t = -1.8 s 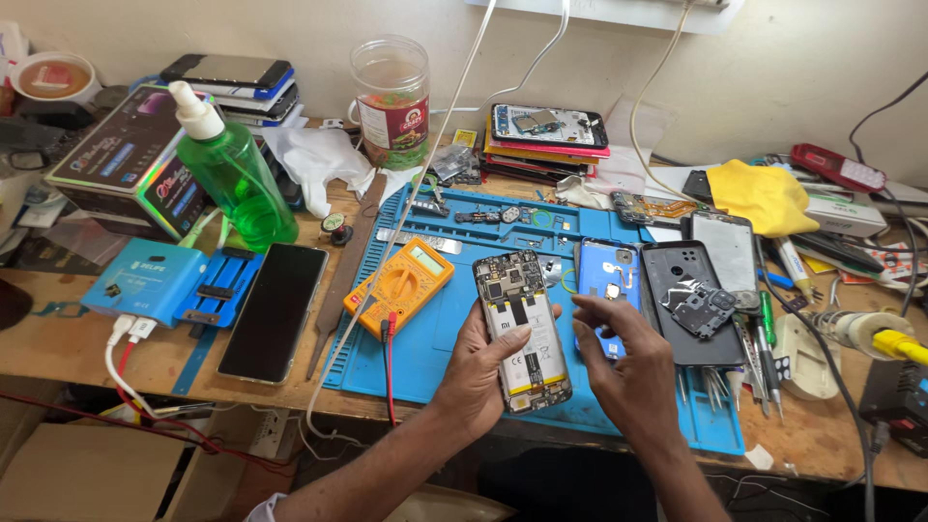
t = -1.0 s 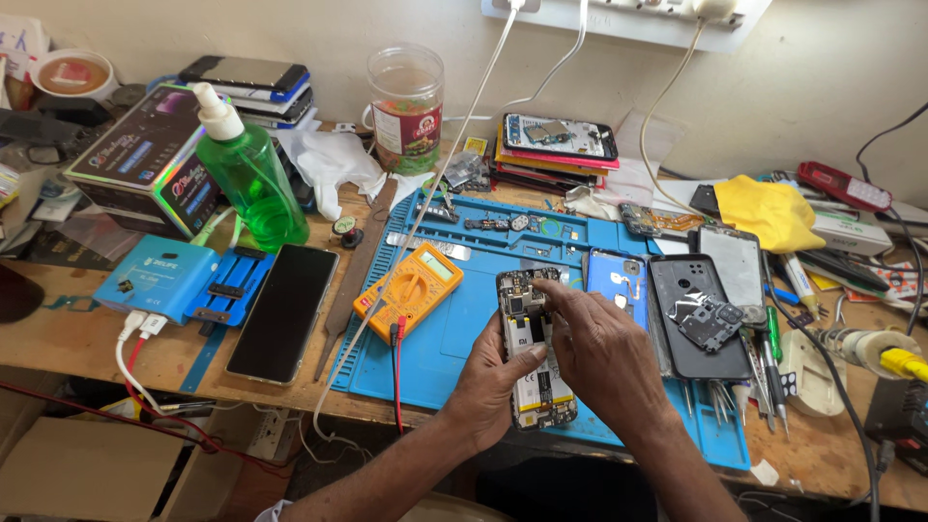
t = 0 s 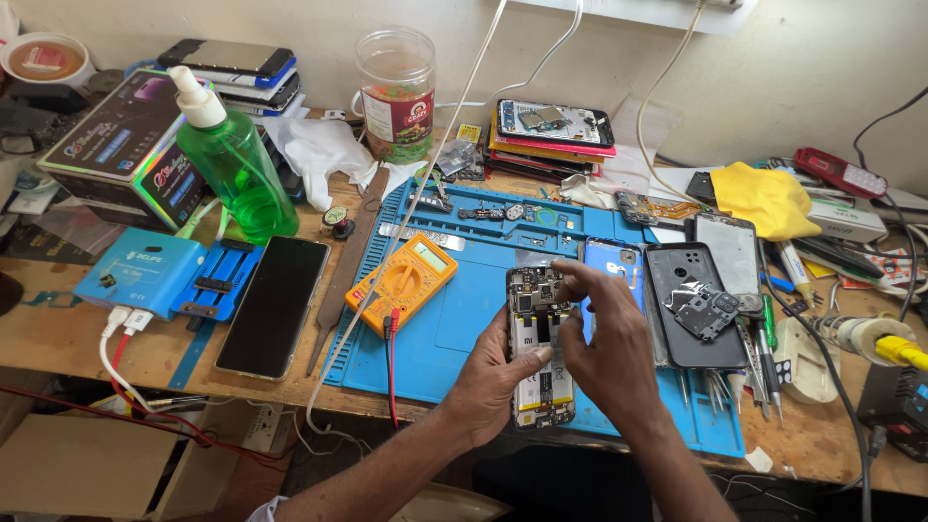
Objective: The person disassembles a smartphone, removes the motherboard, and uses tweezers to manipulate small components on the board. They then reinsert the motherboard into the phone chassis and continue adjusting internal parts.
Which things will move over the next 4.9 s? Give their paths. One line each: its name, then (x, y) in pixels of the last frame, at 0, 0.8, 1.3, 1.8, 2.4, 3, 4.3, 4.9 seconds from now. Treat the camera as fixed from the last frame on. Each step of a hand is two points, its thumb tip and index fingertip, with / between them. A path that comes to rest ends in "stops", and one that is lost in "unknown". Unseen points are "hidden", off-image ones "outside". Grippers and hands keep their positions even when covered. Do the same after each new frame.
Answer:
opened smartphone chassis with battery: (538, 348) (535, 350) (539, 354) (536, 339) (541, 323) (550, 361) (541, 383) (542, 400)
phone motherboard: (532, 290) (532, 289) (535, 297) (532, 283) (552, 269) (562, 304) (551, 324) (558, 340)
metal tweezers: hidden hidden hidden hidden hidden hidden (761, 500) (707, 369)
left hand: (547, 348)/(546, 306) (543, 347)/(543, 307) (547, 357)/(548, 311) (497, 306)/(549, 299) (523, 303)/(555, 270) (560, 336)/(563, 312) (552, 356)/(550, 323) (559, 361)/(558, 345)
right hand: (573, 312)/(559, 258) (562, 330)/(547, 284) (576, 327)/(549, 270) (557, 370)/(563, 333) (566, 347)/(589, 298) (767, 425)/(767, 397) (772, 512)/(793, 475) (626, 380)/(633, 357)

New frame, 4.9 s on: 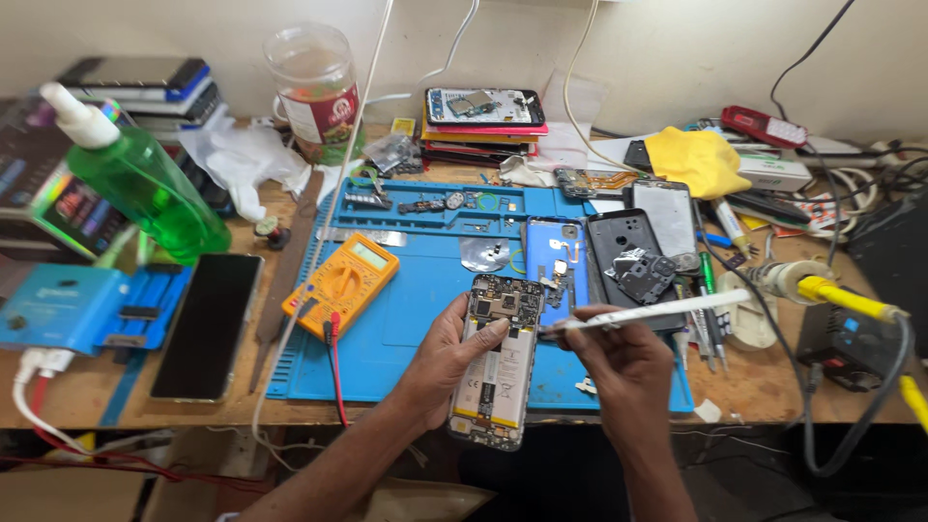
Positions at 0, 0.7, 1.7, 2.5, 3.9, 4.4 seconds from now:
opened smartphone chassis with battery: (496, 362) (502, 355) (503, 354) (504, 356) (487, 380) (489, 370)
phone motherboard: (506, 302) (516, 296) (516, 297) (515, 299) (515, 321) (515, 313)
metal tweezers: (650, 310) (653, 312) (631, 318) (662, 348) (544, 357) (602, 310)
right hand: (576, 333)/(581, 309) (576, 326)/(574, 306) (586, 321)/(581, 309) (581, 329)/(585, 313) (559, 363)/(544, 287) (557, 323)/(558, 311)

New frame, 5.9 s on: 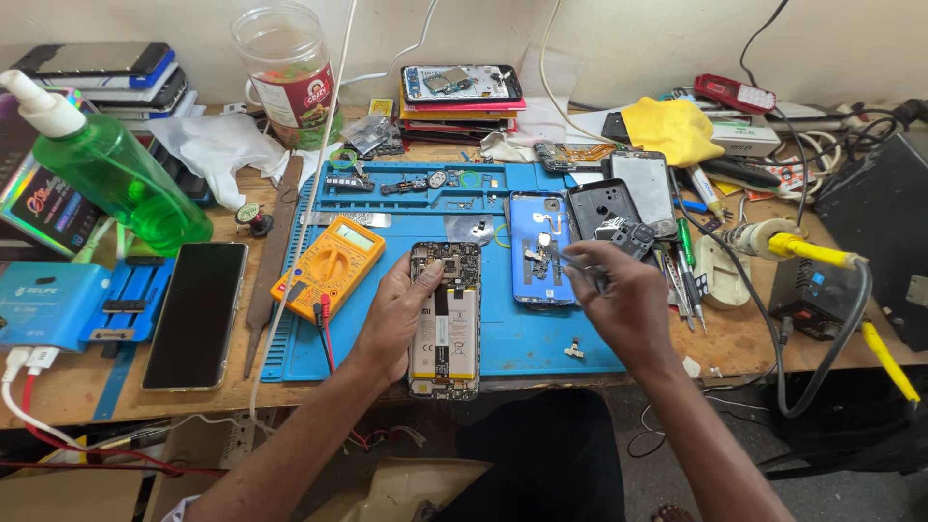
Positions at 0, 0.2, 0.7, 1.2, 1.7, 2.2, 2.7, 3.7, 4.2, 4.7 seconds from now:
opened smartphone chassis with battery: (445, 322) (437, 323) (437, 319) (446, 330) (461, 339) stops
phone motherboard: (448, 265) (442, 266) (442, 262) (465, 267) (477, 280) (481, 284) stops
metal tweezers: (566, 261) (532, 291) (536, 319) (679, 294) (623, 299) (610, 303) (614, 290) (614, 295) (616, 291) (624, 313)
SIM card tray: (567, 267) (557, 275) (546, 284) (547, 274) stops
left hand: (437, 263)/(450, 264) (430, 265)/(442, 266) (431, 263)/(443, 260) (462, 269)/(472, 262) (490, 315)/(482, 276) stops
right hand: (570, 272)/(570, 246) (560, 278)/(554, 262) (562, 297)/(554, 277) (635, 270)/(581, 286) (542, 286)/(546, 269) (533, 290)/(535, 273) (540, 281)/(540, 267) (539, 283)/(539, 273) (541, 281)/(541, 269) (570, 280)/(549, 279)

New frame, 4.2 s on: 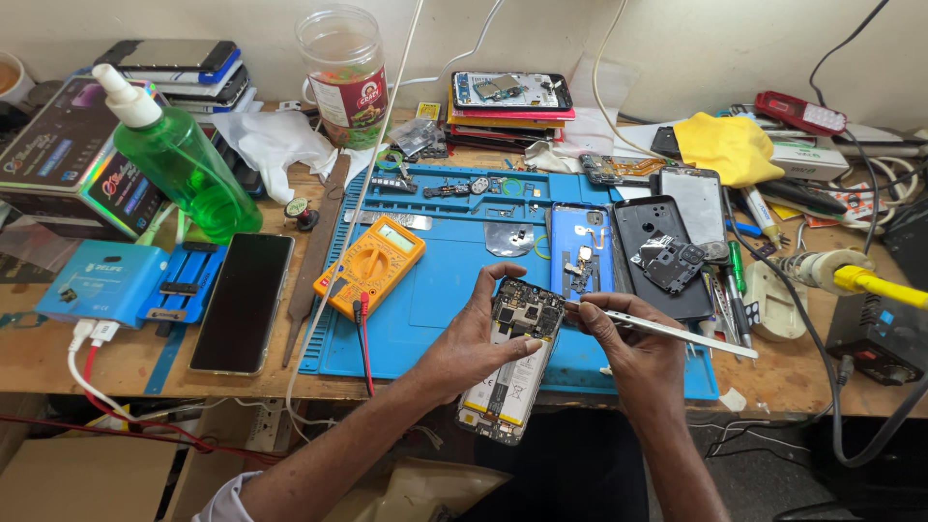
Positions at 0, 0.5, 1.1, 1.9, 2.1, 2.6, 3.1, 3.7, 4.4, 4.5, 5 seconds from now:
opened smartphone chassis with battery: (510, 361) (510, 368) (501, 372) (428, 299) (440, 296) (447, 291) stops
phone motherboard: (528, 309) (528, 308) (520, 308) (538, 349) (522, 351) (528, 345) (504, 340) (501, 345) (539, 364) (542, 367) (550, 361)
metal tweezers: (664, 329) (673, 352) (642, 340) (584, 309) (546, 314) (642, 335) (597, 334) (570, 332) stops
small flex-cable phone component: (606, 371) (606, 371) (606, 371) (606, 371) (606, 371) (606, 371) (606, 371) (600, 363) (629, 365) (636, 364) (627, 361)
left hand: (537, 349)/(521, 276) (538, 347)/(521, 286) (532, 345)/(533, 309) (459, 285)/(457, 227) (473, 285)/(469, 222) (484, 312)/(492, 271) (490, 360)/(504, 322) (484, 346)/(492, 322) (527, 361)/(538, 342) (529, 361)/(541, 344) (539, 359)/(550, 339)
right hand: (583, 311)/(583, 299) (614, 313)/(591, 310) (605, 302)/(593, 291) (556, 343)/(558, 327) (533, 340)/(537, 326) (654, 354)/(647, 328) (620, 356)/(614, 335) (616, 378)/(618, 355) (644, 374)/(652, 360) (655, 367)/(656, 355) (645, 361)/(652, 348)

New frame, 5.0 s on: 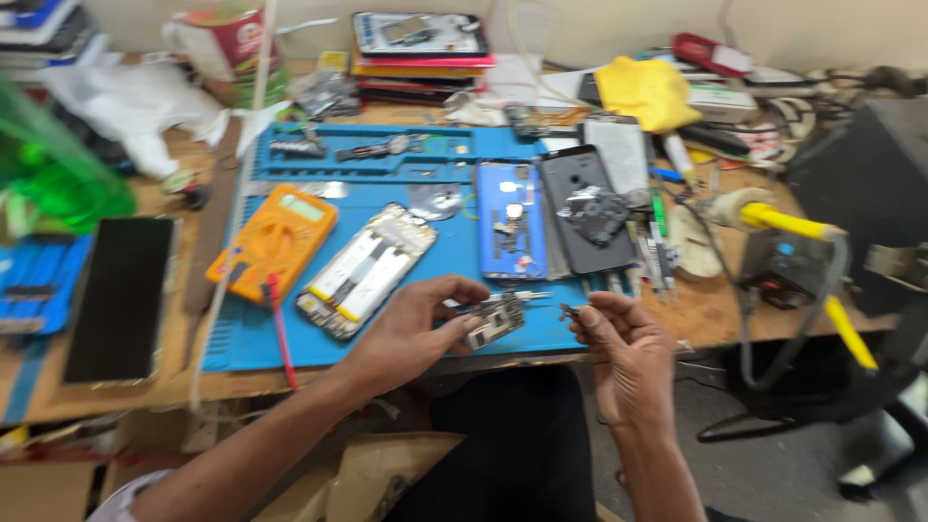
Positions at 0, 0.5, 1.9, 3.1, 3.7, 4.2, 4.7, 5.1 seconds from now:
small flex-cable phone component: (568, 313) (482, 303) (503, 303) (497, 298) stops
left hand: (480, 321)/(490, 298) (479, 327)/(495, 295) (475, 319)/(494, 294) (477, 305)/(492, 286) (485, 304)/(486, 298) (482, 307)/(477, 295) (478, 292)/(483, 288) (483, 305)/(481, 291)
right hand: (585, 311)/(591, 297) (489, 316)/(497, 290) (517, 309)/(515, 298) (512, 309)/(509, 297) (508, 304)/(507, 299) stops

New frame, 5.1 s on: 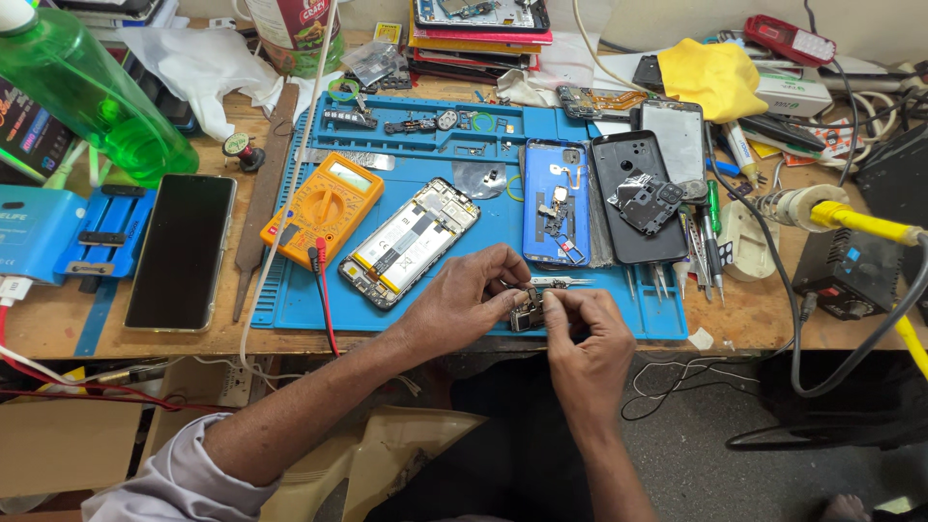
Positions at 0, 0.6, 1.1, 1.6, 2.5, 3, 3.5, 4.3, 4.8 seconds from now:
left hand: (524, 297)/(522, 283) (527, 294)/(523, 286) (521, 297)/(524, 281) (519, 297)/(525, 280) (512, 289)/(521, 274) (516, 284)/(518, 278) (516, 282)/(520, 276) (518, 290)/(523, 274) (523, 278)/(525, 273)
right hand: (546, 298)/(546, 293) (543, 302)/(547, 288) (552, 300)/(552, 291) (544, 294)/(547, 285) (536, 287)/(545, 271) (536, 296)/(546, 286) (538, 303)/(540, 283) (546, 301)/(547, 288) (547, 295)/(549, 284)

